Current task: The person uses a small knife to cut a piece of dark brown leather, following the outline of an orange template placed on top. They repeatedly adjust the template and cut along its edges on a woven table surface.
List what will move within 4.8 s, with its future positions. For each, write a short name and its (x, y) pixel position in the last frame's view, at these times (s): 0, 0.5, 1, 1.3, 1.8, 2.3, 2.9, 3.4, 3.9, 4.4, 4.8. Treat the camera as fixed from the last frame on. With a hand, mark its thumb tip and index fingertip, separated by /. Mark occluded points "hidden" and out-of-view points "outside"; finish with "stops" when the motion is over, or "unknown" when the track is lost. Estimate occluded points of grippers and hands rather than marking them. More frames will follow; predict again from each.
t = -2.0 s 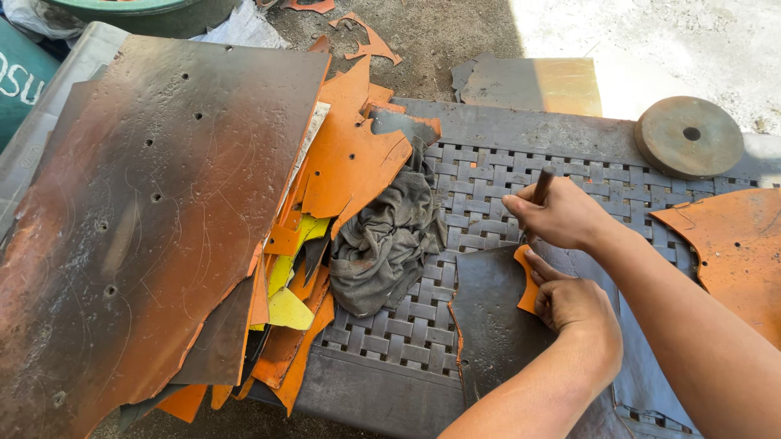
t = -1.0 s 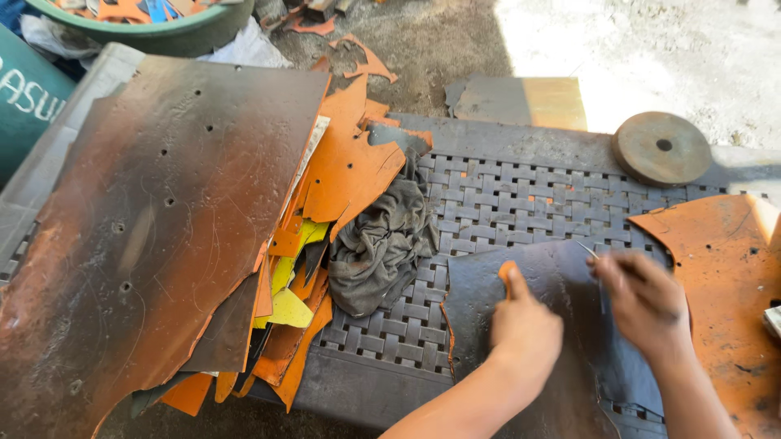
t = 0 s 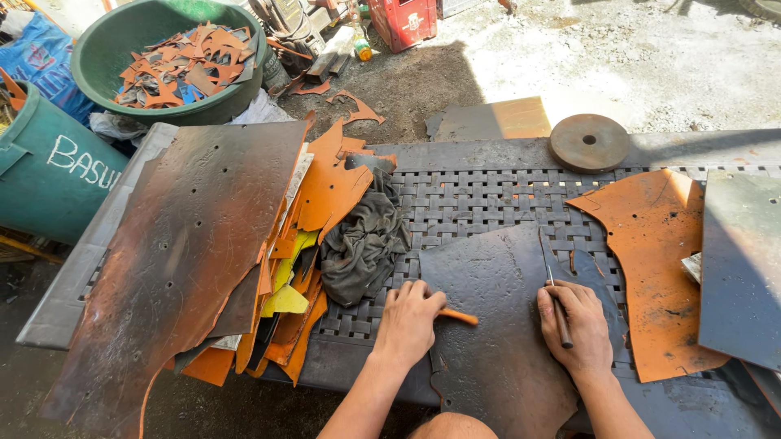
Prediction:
small curved orange template: (456, 316) (473, 292) (498, 247) (499, 247) (498, 246) (498, 246) (498, 246) (501, 251) (499, 246) (501, 246) (506, 249)
small wooden-handled knife: (559, 312) (546, 310) (528, 278) (529, 277) (529, 276) (529, 276) (530, 276) (547, 259) (530, 196) (539, 216) (548, 305)
left hand: (428, 315)/(435, 301) (474, 317)/(458, 284) (495, 273)/(485, 241) (496, 272)/(487, 243) (496, 271)/(487, 244) (480, 268)/(488, 242) (484, 267)/(488, 242) (494, 274)/(492, 248) (495, 280)/(496, 268) (497, 276)/(496, 260) (498, 275)/(497, 267)
right hand: (543, 295)/(547, 289) (518, 310)/(527, 286) (504, 282)/(508, 259) (504, 282)/(509, 258) (505, 282)/(509, 259) (504, 282)/(510, 258) (504, 283)/(510, 261) (520, 256)/(516, 250) (512, 187)/(510, 211) (519, 206)/(515, 224) (528, 278)/(531, 297)

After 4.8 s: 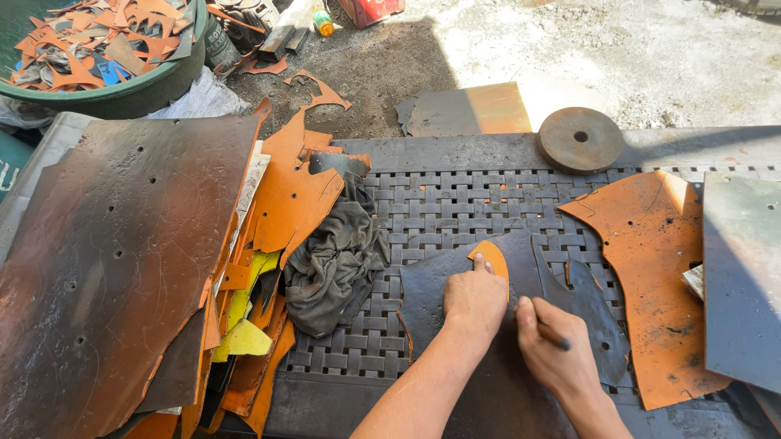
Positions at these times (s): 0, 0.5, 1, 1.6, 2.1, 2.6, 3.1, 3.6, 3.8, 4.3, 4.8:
small curved orange template: (495, 262) (483, 258) (471, 254) (486, 258) (490, 274) (496, 280) (496, 268) (496, 270) (495, 271) (495, 267) (452, 326)
small wooden-handled knife: (545, 330) (530, 354) (526, 353) (610, 223) (489, 229) (479, 232) (477, 205) (486, 203) (489, 201) (476, 190) (593, 327)
left hand: (488, 293)/(485, 281) (502, 268)/(503, 267) (504, 281)/(507, 270) (521, 284)/(513, 274) (530, 297)/(514, 287) (531, 295)/(512, 283) (533, 292)/(511, 278) (518, 288)/(498, 276) (517, 288)/(499, 277) (519, 287)/(502, 280) (460, 378)/(449, 362)
right hand: (524, 300)/(526, 320) (507, 329)/(504, 316) (501, 327)/(504, 316) (568, 203)/(553, 218) (464, 242)/(495, 249) (461, 250)/(481, 253) (447, 218)/(469, 231) (461, 204)/(475, 222) (463, 205)/(478, 223) (466, 196)/(482, 204) (555, 357)/(580, 322)

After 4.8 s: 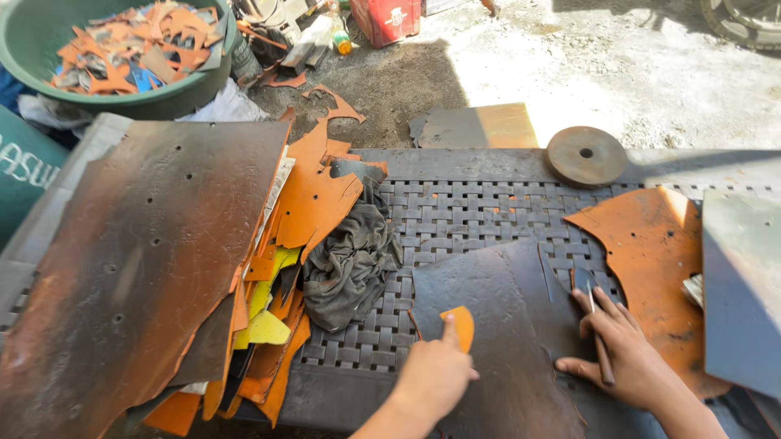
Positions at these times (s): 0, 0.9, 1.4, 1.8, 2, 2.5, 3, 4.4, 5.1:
small curved orange template: (461, 328) (429, 363) (487, 360) (512, 333) (537, 311) (536, 303) stops
small wooden-handled knife: (599, 337) (588, 398) (594, 407) (591, 382) (566, 347) (562, 342) (559, 341) (560, 339) (572, 341)
left hand: (467, 378)/(457, 362) (415, 387)/(412, 329) (454, 368)/(480, 345) (497, 354)/(493, 321) (522, 329)/(520, 298) (523, 319)/(525, 287) (521, 318)/(524, 287) (512, 311)/(523, 286) (511, 310)/(522, 285)
right hand: (561, 363)/(586, 331) (544, 406)/(582, 398) (549, 410)/(589, 405) (558, 374)/(573, 349) (536, 352)/(551, 318) (536, 338)/(546, 314) (533, 337)/(544, 311) (533, 335)/(544, 308) (537, 338)/(554, 318)

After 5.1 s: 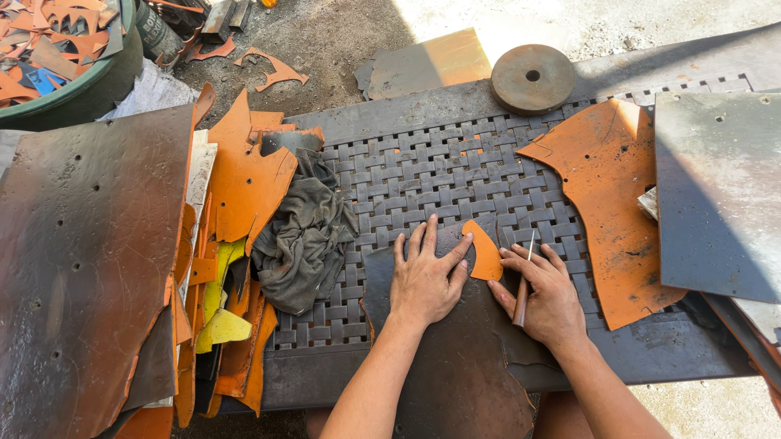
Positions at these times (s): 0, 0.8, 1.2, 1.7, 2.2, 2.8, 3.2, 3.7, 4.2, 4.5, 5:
small wooden-handled knife: (525, 282) (525, 284) (524, 282) (524, 283) (524, 283) (525, 283) (567, 285) (574, 287) (519, 209) (523, 212) (528, 243)
left hand: (463, 264)/(471, 237) (464, 264)/(471, 238) (463, 265)/(470, 237) (464, 265)/(471, 238) (463, 265)/(470, 238) (468, 264)/(471, 236) (485, 272)/(470, 234) (478, 271)/(464, 234) (482, 273)/(467, 240) (474, 264)/(463, 245) (468, 257)/(463, 259)
right hand: (492, 286)/(505, 263) (491, 286)/(504, 265) (491, 285)/(504, 265) (491, 285)/(503, 266) (490, 285)/(503, 265) (492, 285)/(504, 265) (536, 265)/(539, 257) (565, 261)/(554, 246) (495, 200)/(491, 217) (494, 200)/(491, 219) (496, 227)/(512, 242)

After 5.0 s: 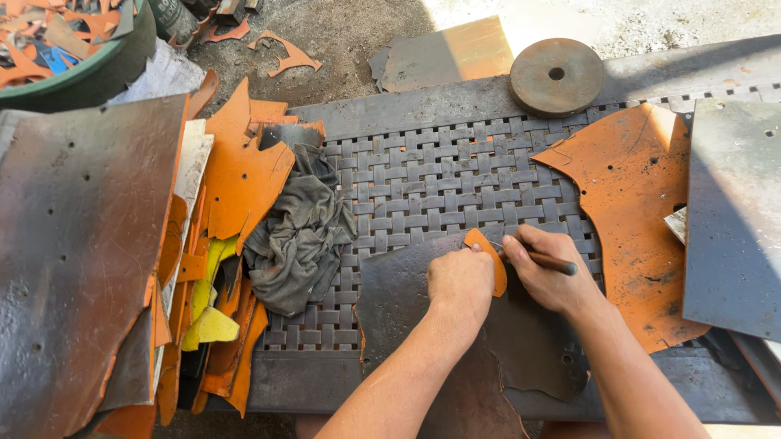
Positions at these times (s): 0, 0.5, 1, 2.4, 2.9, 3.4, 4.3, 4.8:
small curved orange template: (492, 260) (493, 260) (496, 262) (491, 273) (491, 277) (495, 273) (487, 266) (488, 263)
small wooden-handled knife: (539, 259) (568, 323) (570, 283) (469, 220) (472, 229) (469, 228) (459, 190) (473, 173)
left hand: (474, 267)/(469, 268) (474, 277)/(475, 273) (477, 280)/(478, 272) (500, 276)/(498, 266) (496, 280)/(491, 266) (494, 280)/(488, 261) (489, 278)/(483, 251) (490, 270)/(483, 252)
right hand: (506, 239)/(522, 256) (540, 294)/(530, 313) (540, 261)/(533, 284) (438, 237)/(467, 248) (443, 250)/(476, 253) (448, 250)/(470, 251) (434, 205)/(458, 220) (447, 188)/(464, 202)

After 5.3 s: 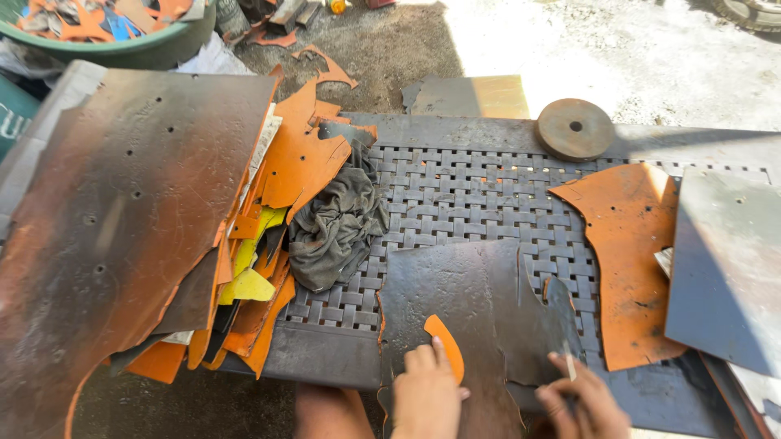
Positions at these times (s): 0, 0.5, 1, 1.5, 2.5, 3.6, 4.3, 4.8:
small curved orange template: (448, 345) (441, 340) (448, 305) (428, 324) (426, 356) (422, 311) stops
small wooden-handled knife: (571, 380) outside outside outside outside (444, 348) stops
dark brown leather sheet with jagged edges: (473, 341) (474, 343) (489, 320) (485, 325) stops
left hand: (467, 392)/(439, 352) (455, 380)/(432, 345) (464, 340)/(440, 307) (439, 355)/(403, 319) (406, 356)/(415, 329) (412, 331)/(414, 304) (392, 321)/(415, 300) (392, 320)/(416, 300)
right hand: (546, 390)/(557, 388) outside/(508, 433) outside outside (490, 433)/(495, 410) (414, 353)/(428, 314) (414, 354)/(428, 315) (420, 351)/(429, 316)

